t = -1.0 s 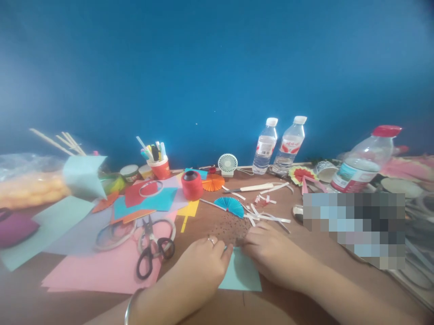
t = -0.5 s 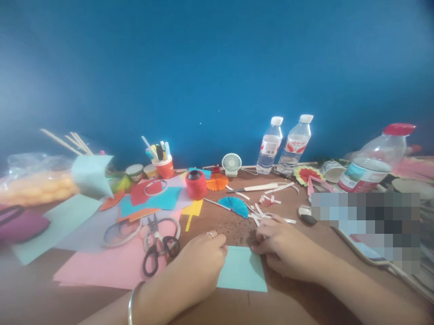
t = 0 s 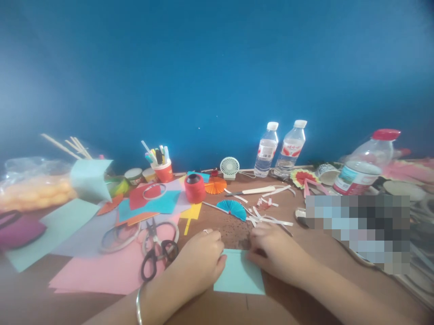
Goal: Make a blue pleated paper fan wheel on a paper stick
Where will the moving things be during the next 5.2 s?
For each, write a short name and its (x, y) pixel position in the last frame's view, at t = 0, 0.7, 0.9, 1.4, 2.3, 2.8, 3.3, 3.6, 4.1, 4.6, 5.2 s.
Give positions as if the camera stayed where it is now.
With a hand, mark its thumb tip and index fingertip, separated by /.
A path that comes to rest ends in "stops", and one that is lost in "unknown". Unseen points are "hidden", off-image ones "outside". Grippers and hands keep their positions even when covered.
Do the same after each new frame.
light blue paper sheet: (240, 273) (239, 273) (239, 272) (239, 274) (243, 275) (240, 273) (244, 274) (238, 273) (242, 296) (232, 249) (208, 218)
long white tape backing strip: hidden hidden hidden hidden hidden hidden hidden (279, 268) (273, 257) (268, 248) hidden
left hand: (221, 255)/(217, 262) (199, 207)/(205, 210) (198, 208)/(205, 211) (228, 249)/(232, 253) (217, 265)/(223, 270) unknown
right hand: (256, 254)/(259, 259) (250, 250)/(248, 255) (251, 249)/(249, 255) (253, 249)/(249, 255) (252, 250)/(251, 261) (252, 246)/(250, 256) (243, 247)/(243, 255) (252, 240)/(253, 248) (244, 252)/(248, 261) (265, 214)/(257, 222) (236, 229)/(233, 233)

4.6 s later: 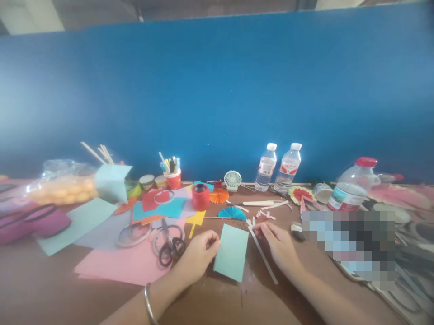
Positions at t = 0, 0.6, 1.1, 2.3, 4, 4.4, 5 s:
light blue paper sheet: (231, 252) (213, 222) (208, 251) (234, 276) hidden (228, 256) (214, 163)
black-handled scissors: (169, 242) (169, 242) (169, 242) (169, 242) (165, 234) (199, 195) (223, 219)
long white tape backing strip: (263, 255) hidden hidden hidden (268, 275) stops
left hand: (219, 243)/(218, 249) (201, 223)/(202, 229) (195, 237)/(197, 239) (208, 282)/(224, 262) unknown
right hand: (262, 224)/(255, 231) (236, 235)/(233, 239) (225, 218)/(214, 214) (236, 260)/(234, 263) (170, 254)/(168, 247) (204, 210)/(204, 204) (215, 226)/(219, 232)

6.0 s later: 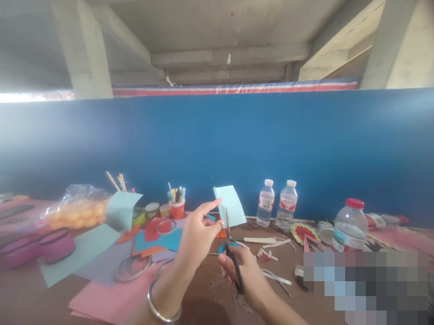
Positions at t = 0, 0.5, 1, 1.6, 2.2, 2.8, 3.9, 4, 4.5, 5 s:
left hand: (220, 221)/(219, 200) (221, 222)/(218, 199) (221, 223)/(224, 198) (221, 223)/(225, 198) (222, 222)/(224, 198) (223, 221)/(222, 198) (224, 221)/(223, 196) (225, 222)/(222, 195) (217, 212)/(218, 198) (220, 217)/(220, 200)
right hand: (217, 255)/(224, 272) (217, 255)/(225, 273) (219, 255)/(226, 273) (219, 255)/(227, 274) (219, 253)/(230, 273) (220, 253)/(233, 273) (220, 252)/(237, 270) (220, 252)/(237, 270) (217, 256)/(235, 274) (218, 255)/(231, 274)

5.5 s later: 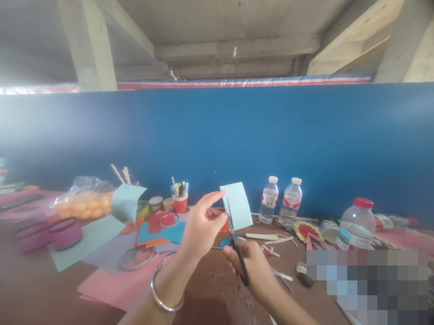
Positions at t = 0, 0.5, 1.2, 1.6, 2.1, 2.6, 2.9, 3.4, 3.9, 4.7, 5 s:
light blue paper sheet: (237, 206) (237, 206) (242, 210) (243, 210) (243, 210) (246, 210) (247, 213) (246, 216) (242, 224) (249, 229) (250, 228)
left hand: (225, 213)/(227, 193) (225, 213)/(226, 192) (230, 218)/(230, 193) (230, 219)/(230, 192) (231, 220)/(229, 190) (233, 221)/(229, 189) (233, 222)/(227, 188) (231, 219)/(229, 206) (230, 220)/(230, 218) (234, 222)/(232, 226) (235, 220)/(235, 224)
right hand: (222, 247)/(234, 267) (223, 248)/(237, 265) (224, 245)/(239, 266) (225, 244)/(240, 266) (225, 245)/(240, 265) (225, 245)/(240, 268) (225, 246)/(240, 268) (225, 247)/(236, 262) (228, 250)/(234, 258) (221, 247)/(234, 263) (220, 254)/(230, 258)

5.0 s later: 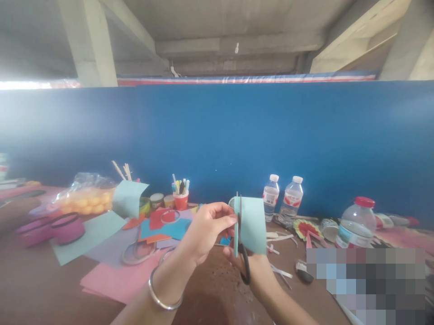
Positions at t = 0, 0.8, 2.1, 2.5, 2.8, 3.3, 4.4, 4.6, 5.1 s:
left hand: (237, 217)/(236, 221) (236, 220)/(231, 227) (234, 222)/(230, 228) (232, 218)/(229, 227) (231, 210)/(230, 223) stops
right hand: (221, 250)/(231, 255) (221, 250)/(227, 248) (224, 247)/(223, 245) (224, 247)/(222, 247) (221, 251)/(225, 253) (224, 249)/(226, 242) (223, 247)/(222, 241) (223, 249)/(223, 240) (223, 248)/(223, 236)

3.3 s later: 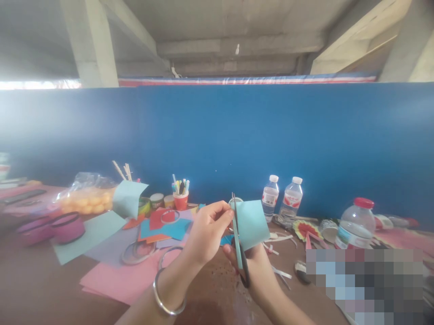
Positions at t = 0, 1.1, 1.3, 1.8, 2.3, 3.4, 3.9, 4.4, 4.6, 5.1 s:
black-handled scissors: (241, 249) (240, 250) (240, 250) (240, 250) (240, 249) (267, 240) (274, 234) stops
narrow light blue paper strip: (238, 242) (238, 243) (238, 244) (238, 243) (238, 242) (220, 275) (220, 272) (230, 261) (224, 272) (226, 277)
left hand: (234, 211)/(232, 225) (234, 211)/(231, 225) (233, 211)/(230, 226) (232, 211)/(229, 226) (232, 211)/(228, 225) (230, 260)/(229, 250) (229, 261)/(229, 255) (233, 265)/(235, 259) (233, 262)/(234, 258) (234, 268)/(238, 257)
right hand: (223, 249)/(225, 242) (222, 247)/(221, 241) (222, 249)/(222, 240) (222, 248)/(222, 236) (222, 247)/(222, 244) (266, 230)/(271, 227) (242, 242)/(239, 246) (234, 255)/(232, 261) (235, 256)/(231, 258) (237, 256)/(234, 262)

